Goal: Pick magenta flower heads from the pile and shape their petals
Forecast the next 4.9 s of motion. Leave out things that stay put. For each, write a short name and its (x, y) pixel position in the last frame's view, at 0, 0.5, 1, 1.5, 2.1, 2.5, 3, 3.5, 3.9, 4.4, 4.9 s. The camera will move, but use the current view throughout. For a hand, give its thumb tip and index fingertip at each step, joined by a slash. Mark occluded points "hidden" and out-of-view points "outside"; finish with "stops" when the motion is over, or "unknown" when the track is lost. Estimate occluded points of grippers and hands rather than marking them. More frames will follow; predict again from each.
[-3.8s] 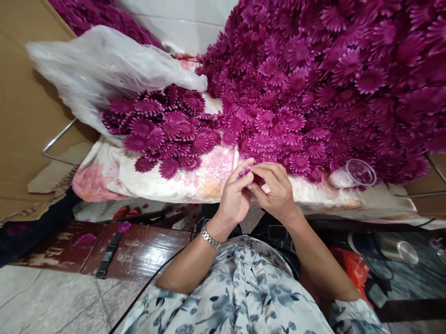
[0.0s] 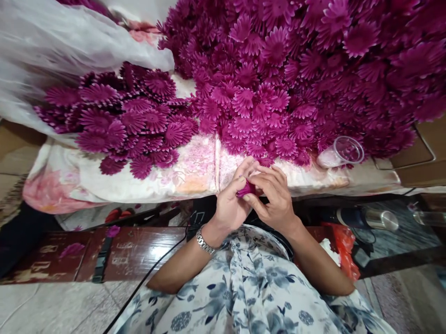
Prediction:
stack of magenta flower petal layers: (246, 189) (249, 181) (249, 187) (245, 179) (247, 175) (248, 169) (247, 172) (252, 183) (255, 184) (255, 169) (261, 163)
left hand: (245, 177)/(252, 160) (251, 179)/(254, 169) (249, 183)/(253, 172) (247, 178)/(250, 171) (246, 172)/(247, 166) (245, 163)/(249, 158) (255, 165)/(256, 161) (255, 174)/(252, 177) (258, 172)/(254, 176) (260, 160)/(257, 154) (268, 157)/(268, 146)
right hand: (247, 194)/(248, 180) (253, 188)/(255, 179) (258, 182)/(256, 184) (256, 176)/(257, 171) (267, 151)/(268, 156) (266, 153)/(265, 163) (262, 162)/(261, 169) (264, 173)/(261, 179) (268, 172)/(266, 179) (306, 118)/(305, 112) (259, 161)/(265, 159)

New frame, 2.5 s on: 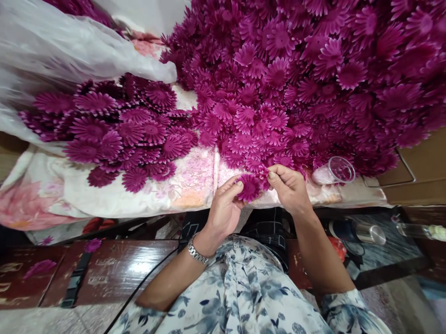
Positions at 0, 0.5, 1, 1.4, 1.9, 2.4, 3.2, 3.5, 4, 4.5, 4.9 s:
stack of magenta flower petal layers: (249, 187) (248, 190) (252, 202) (255, 202) (256, 187) (261, 181) (256, 175) (258, 174) (252, 171) (252, 175) (250, 177)
left hand: (247, 182)/(250, 176) (258, 185)/(257, 180) (256, 193)/(253, 195) (259, 191)/(255, 195) (261, 178)/(258, 171) (269, 176)/(268, 164) (257, 168)/(259, 160) (262, 172)/(263, 160) (251, 165)/(254, 155) (252, 169)/(254, 159) (255, 174)/(256, 163)
right hand: (267, 173)/(266, 182) (263, 181)/(261, 187) (265, 191)/(261, 197) (269, 190)/(266, 197) (305, 140)/(303, 134) (259, 178)/(265, 177) (284, 150)/(287, 140) (265, 169)/(264, 173) (272, 154)/(272, 152) (292, 149)/(293, 150) (253, 176)/(253, 180)

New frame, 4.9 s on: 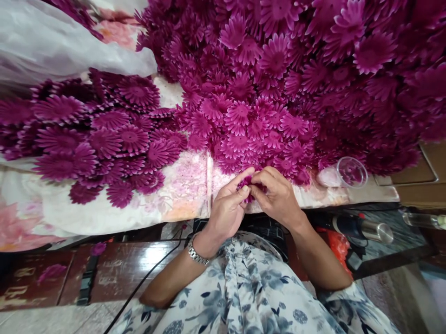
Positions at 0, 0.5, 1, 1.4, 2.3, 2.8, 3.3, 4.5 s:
left hand: (252, 186)/(253, 170) (243, 180)/(246, 166) (243, 180)/(245, 167) (239, 179)/(243, 168) (246, 185)/(246, 168) (241, 181)/(242, 180) (245, 183)/(247, 176) (238, 179)/(240, 178)
right hand: (249, 187)/(250, 191) (285, 159)/(286, 150) (285, 149)/(284, 153) (290, 131)/(285, 135) (251, 183)/(247, 184) (274, 161)/(272, 165) (242, 185)/(245, 188) (304, 137)/(304, 133)

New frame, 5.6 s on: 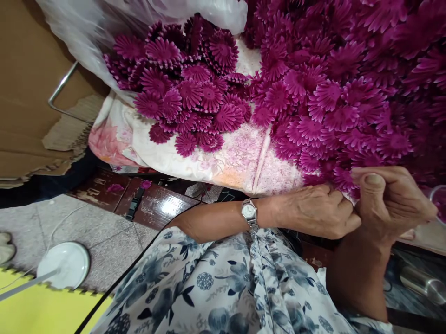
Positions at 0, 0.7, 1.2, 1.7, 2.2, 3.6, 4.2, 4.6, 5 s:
stack of magenta flower petal layers: hidden (306, 172) (313, 166) (315, 173) (307, 173) (311, 171) (308, 173) (304, 176) (304, 172)
left hand: (352, 213)/(341, 219) (318, 173)/(316, 168) (315, 161)/(311, 161) (324, 171)/(319, 171) (319, 171)/(317, 174) (328, 172)/(324, 170) (320, 179)/(318, 172) (308, 177)/(307, 173) (304, 171)/(302, 171)
right hand: (369, 175)/(358, 170) (308, 171)/(307, 174) (388, 150)/(401, 137) (352, 165)/(346, 168) (302, 176)/(303, 182) (318, 172)/(310, 177) (319, 175)/(313, 175) (320, 178)/(317, 178) (376, 163)/(371, 163)

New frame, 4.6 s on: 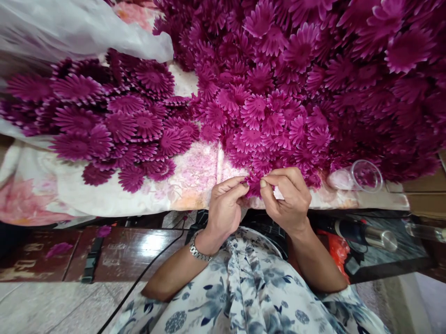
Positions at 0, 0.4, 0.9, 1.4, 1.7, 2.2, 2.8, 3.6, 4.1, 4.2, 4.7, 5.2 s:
stack of magenta flower petal layers: (252, 185) (249, 182) (252, 183) (247, 174) (246, 174) (248, 180) (243, 187) (246, 194) (237, 177) (238, 175) (238, 184) (235, 185)
left hand: (253, 185)/(253, 181) (248, 181)/(248, 180) (254, 181)/(252, 177) (245, 175)/(240, 173) (246, 173)/(242, 168) (253, 180)/(246, 175) (251, 189)/(248, 193) (251, 192)/(247, 203) (244, 174)/(240, 174) (244, 176)/(239, 176) (246, 181)/(238, 192) (240, 177)/(233, 186)
right hand: (266, 182)/(262, 184) (300, 160)/(296, 161) (252, 184)/(257, 186) (304, 154)/(301, 157) (308, 143)/(310, 134) (262, 178)/(259, 178) (256, 186)/(251, 186) (258, 187)/(259, 190) (270, 162)/(269, 152) (259, 176)/(256, 170) (244, 190)/(245, 179) (264, 175)/(261, 182)

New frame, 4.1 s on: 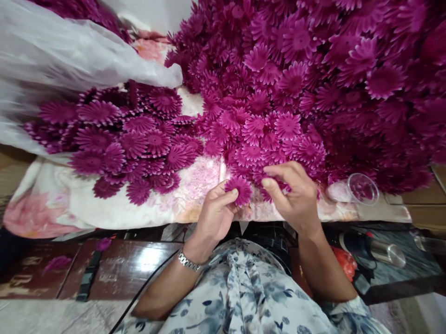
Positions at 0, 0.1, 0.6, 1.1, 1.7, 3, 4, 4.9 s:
stack of magenta flower petal layers: (238, 191) (239, 190) (240, 198) (237, 199) (239, 199) (238, 195) (231, 192) (240, 202)
single magenta flower layer: hidden hidden hidden hidden hidden hidden (268, 186) (309, 145)
left hand: (245, 189)/(241, 188) (245, 191)/(241, 190) (247, 195)/(240, 205) (241, 192)/(235, 200) (247, 192)/(241, 195) (244, 191)/(247, 185) (234, 184)/(227, 185) (246, 192)/(241, 189)
right hand: (269, 178)/(267, 168) (259, 191)/(256, 184) (245, 203)/(246, 193) (263, 190)/(261, 195) (254, 193)/(249, 189) (256, 188)/(268, 203) (272, 185)/(274, 193) (253, 188)/(253, 187)

